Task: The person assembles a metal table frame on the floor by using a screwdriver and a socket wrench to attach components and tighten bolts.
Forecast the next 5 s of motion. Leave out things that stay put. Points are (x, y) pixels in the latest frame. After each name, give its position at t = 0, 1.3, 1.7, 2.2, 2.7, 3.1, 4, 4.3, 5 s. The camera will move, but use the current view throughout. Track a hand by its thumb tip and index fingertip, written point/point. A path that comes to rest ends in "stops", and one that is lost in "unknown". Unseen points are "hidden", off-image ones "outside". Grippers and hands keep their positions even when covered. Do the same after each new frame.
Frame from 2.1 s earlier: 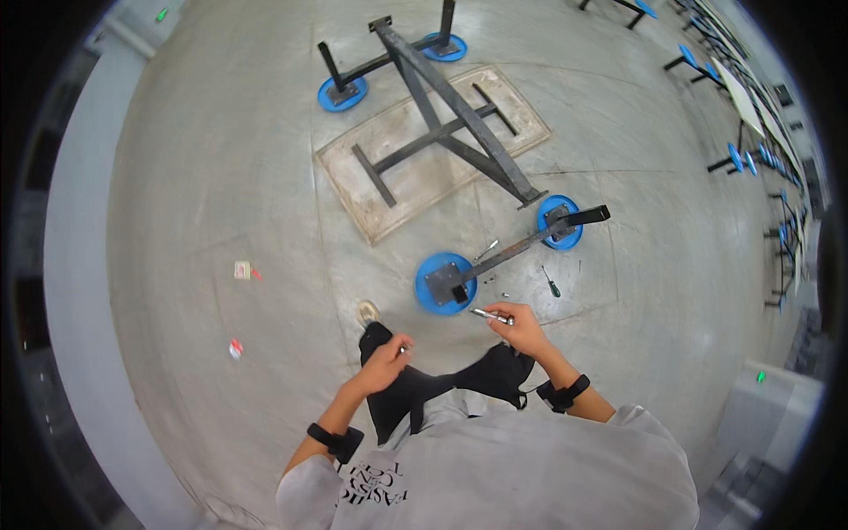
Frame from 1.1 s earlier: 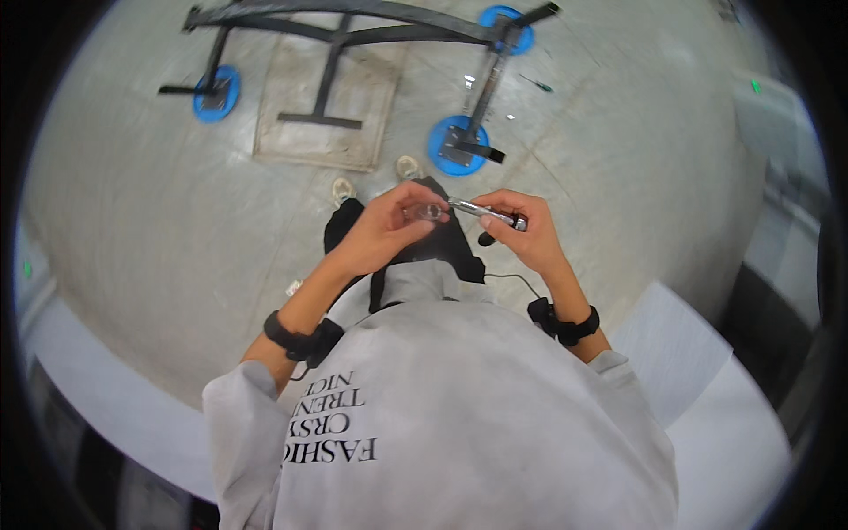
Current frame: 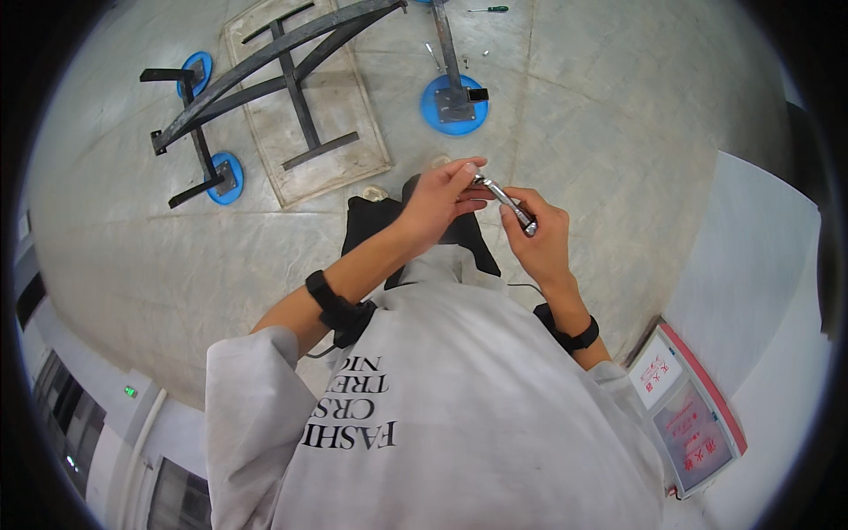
chrome ratchet wrench with black grip: (522, 220) (506, 190) (523, 207) (506, 267) (531, 277) (508, 194) (451, 147) (473, 147) (450, 130)
small chrome socket: (478, 179) hidden hidden hidden hidden hidden (433, 131) (473, 138) (453, 129)
left hand: (471, 166)/(482, 171) (505, 149)/(497, 163) (493, 171)/(483, 189) (483, 235)/(461, 243) (521, 241)/(501, 242) (492, 159)/(478, 161) (441, 133)/(424, 138) (427, 120)/(424, 117) (426, 107)/(426, 102)
right hand: (507, 209)/(508, 196) (505, 174)/(514, 168) (509, 195)/(512, 192) (495, 260)/(495, 254) (525, 266)/(528, 262) (500, 177)/(507, 174) (448, 141)/(452, 136) (466, 151)/(472, 146) (445, 133)/(448, 129)

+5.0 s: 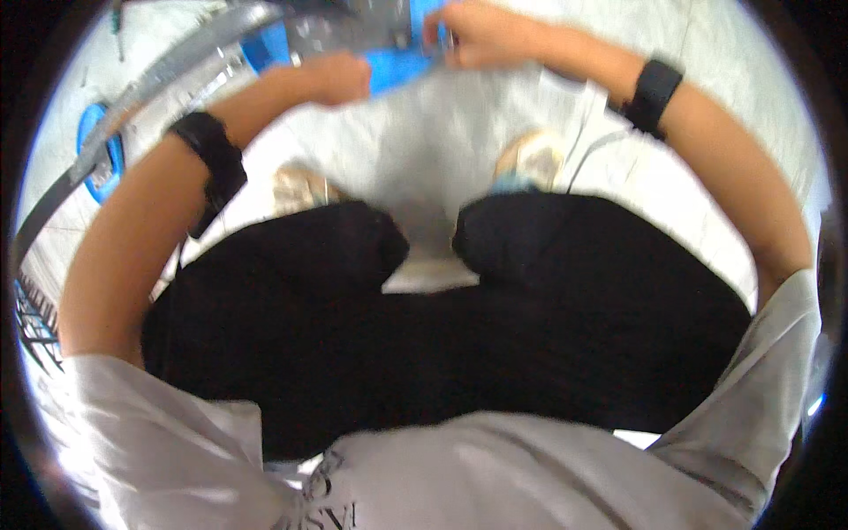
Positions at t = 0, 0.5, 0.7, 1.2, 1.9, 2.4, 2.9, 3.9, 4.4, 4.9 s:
chrome ratchet wrench with black grip: (445, 40) (435, 53) (427, 53) (447, 38) hidden (552, 50) (546, 51) hidden hidden hidden
small chrome socket: (447, 30) (418, 59) (421, 56) (429, 46) hidden hidden hidden hidden hidden hidden
black metal table frame: (207, 462) (207, 462) (207, 462) (207, 462) (207, 462) (207, 462) (207, 462) (207, 462) (308, 420) (315, 426)
left hand: (365, 89)/(356, 85) (340, 71)/(316, 67) (344, 71)/(310, 78) (331, 24)/outside (324, 51)/outside unknown
right hand: (455, 55)/(442, 43) (439, 60)/(428, 50) (433, 59)/(421, 50) (451, 48)/(444, 36) unknown

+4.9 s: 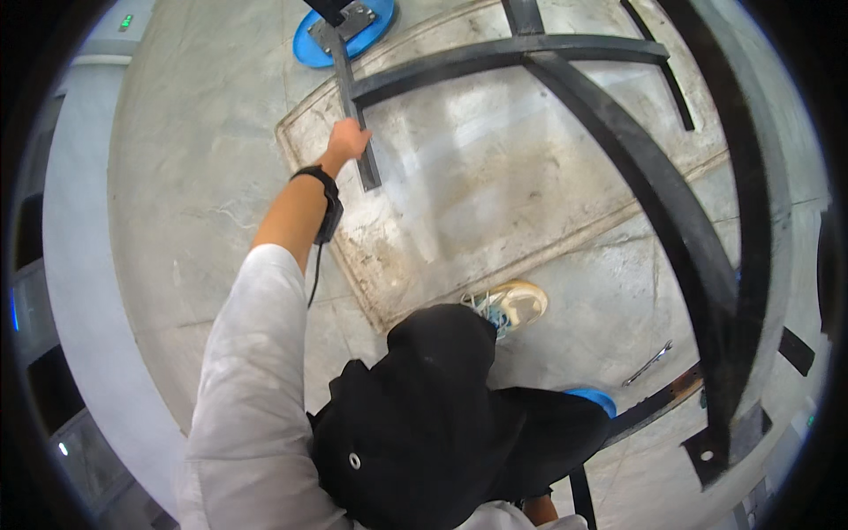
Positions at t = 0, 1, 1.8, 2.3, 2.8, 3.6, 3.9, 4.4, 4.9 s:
black metal table frame: (583, 73) (678, 166) (721, 205) stops
left hand: (370, 131)/(356, 145) (696, 270)/(765, 250) (597, 336)/(615, 330) (394, 248)/(385, 210) (413, 268)/(418, 229) (383, 285)/(376, 256) (396, 241)/(389, 206) (391, 244)/(387, 212) (396, 262)/(379, 260)
right hand: (538, 449)/(540, 448) (500, 440)/(500, 438) (510, 456)/(509, 453) unknown

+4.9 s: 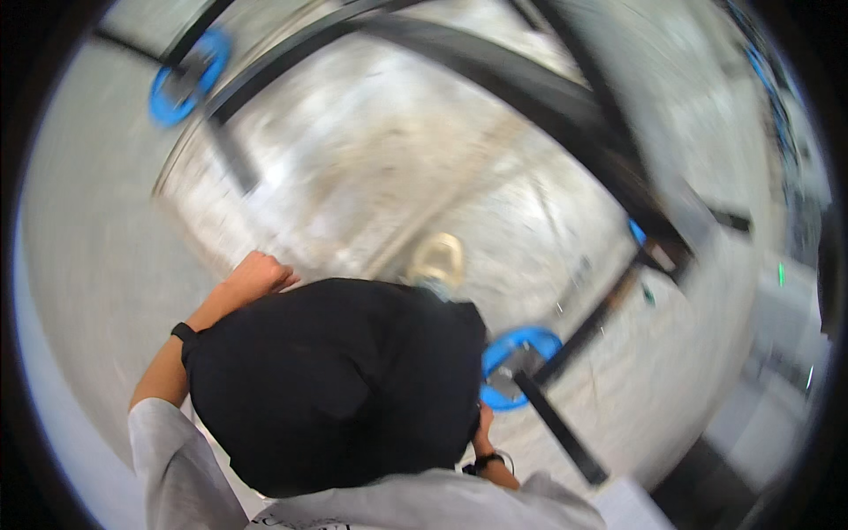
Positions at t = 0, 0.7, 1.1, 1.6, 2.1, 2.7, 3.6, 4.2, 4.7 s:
chrome ratchet wrench with black grip: hidden (482, 429) (486, 406) (491, 392) hidden hidden (503, 360) (487, 389) (477, 385)
small chrome socket: hidden (485, 420) (489, 401) hidden hidden hidden (503, 341) (485, 365) (473, 365)
black metal table frame: (437, 33) (437, 33) (437, 33) (437, 33) (437, 33) (437, 33) (437, 33) (437, 33) outside
left hand: (290, 282)/(274, 286) (547, 356)/(569, 367) (543, 382)/(542, 386) (547, 401)/(555, 400) (558, 365)/(561, 358) (557, 262)/(564, 254) (496, 299)/(506, 293) unknown

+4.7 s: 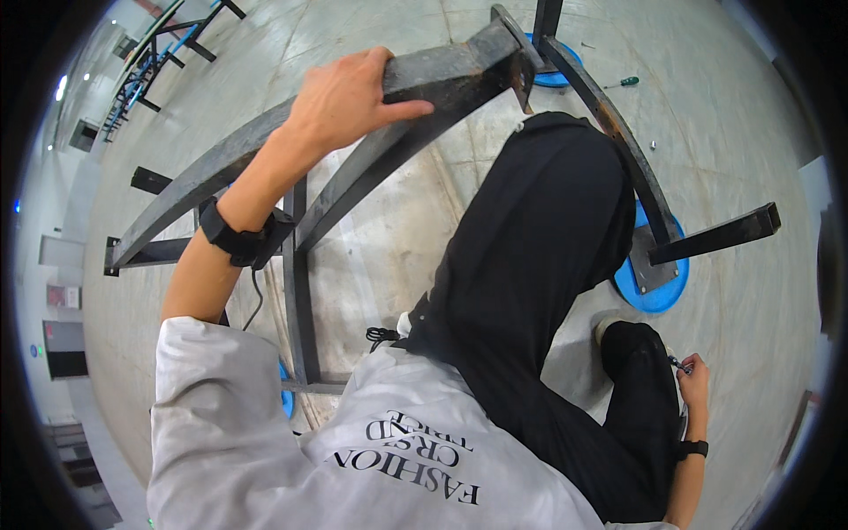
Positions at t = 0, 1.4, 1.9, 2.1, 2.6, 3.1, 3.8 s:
chrome ratchet wrench with black grip: (685, 367) (689, 372) (684, 366) (694, 325) (641, 285) (648, 290) (659, 297)
small chrome socket: (672, 360) hidden hidden (681, 310) (660, 298) (639, 287) hidden
black metal table frame: (292, 185) (293, 187) (298, 161) (436, 42) stops
left hand: (424, 103)/(382, 63) (314, 293)/(293, 296) (295, 266)/(277, 265) (313, 194)/(314, 196) (622, 248)/(619, 246) (630, 258)/(625, 259) (662, 292)/(654, 293)
right hand: (685, 372)/(689, 365) (684, 376)/(688, 371) (680, 369)/(687, 368) (687, 332)/(691, 323) (644, 292)/(644, 283) (649, 293)/(649, 285) (643, 303)/(655, 284)

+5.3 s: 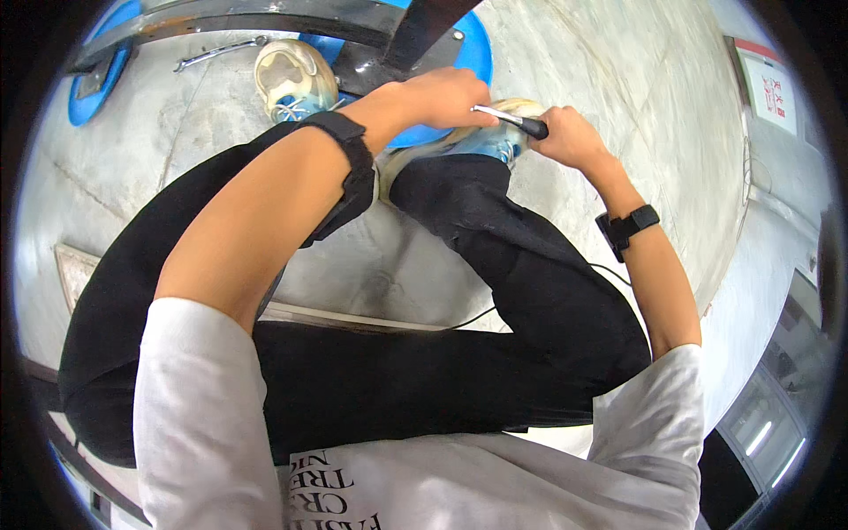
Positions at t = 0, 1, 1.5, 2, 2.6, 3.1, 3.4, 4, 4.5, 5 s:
chrome ratchet wrench with black grip: (511, 119) (509, 105) (511, 104) (499, 70) (506, 128) (502, 72) (495, 71) (500, 115) (471, 57) (489, 136)
left hand: (495, 125)/(472, 113) (490, 112)/(469, 98) (493, 114)/(469, 100) (492, 92)/(468, 91) (472, 121)/(470, 106) (482, 103)/(470, 91) (469, 99)/(463, 81) (463, 112)/(467, 102) (467, 106)/(459, 95) (464, 99)/(460, 88)
right hand: (539, 138)/(548, 133) (547, 115)/(548, 110) (571, 80)/(558, 83) (526, 24)/(524, 35) (537, 169)/(538, 151) (541, 63)/(532, 60) (534, 63)/(526, 56) (547, 143)/(539, 132) (510, 24)/(498, 20) (526, 189)/(537, 174)

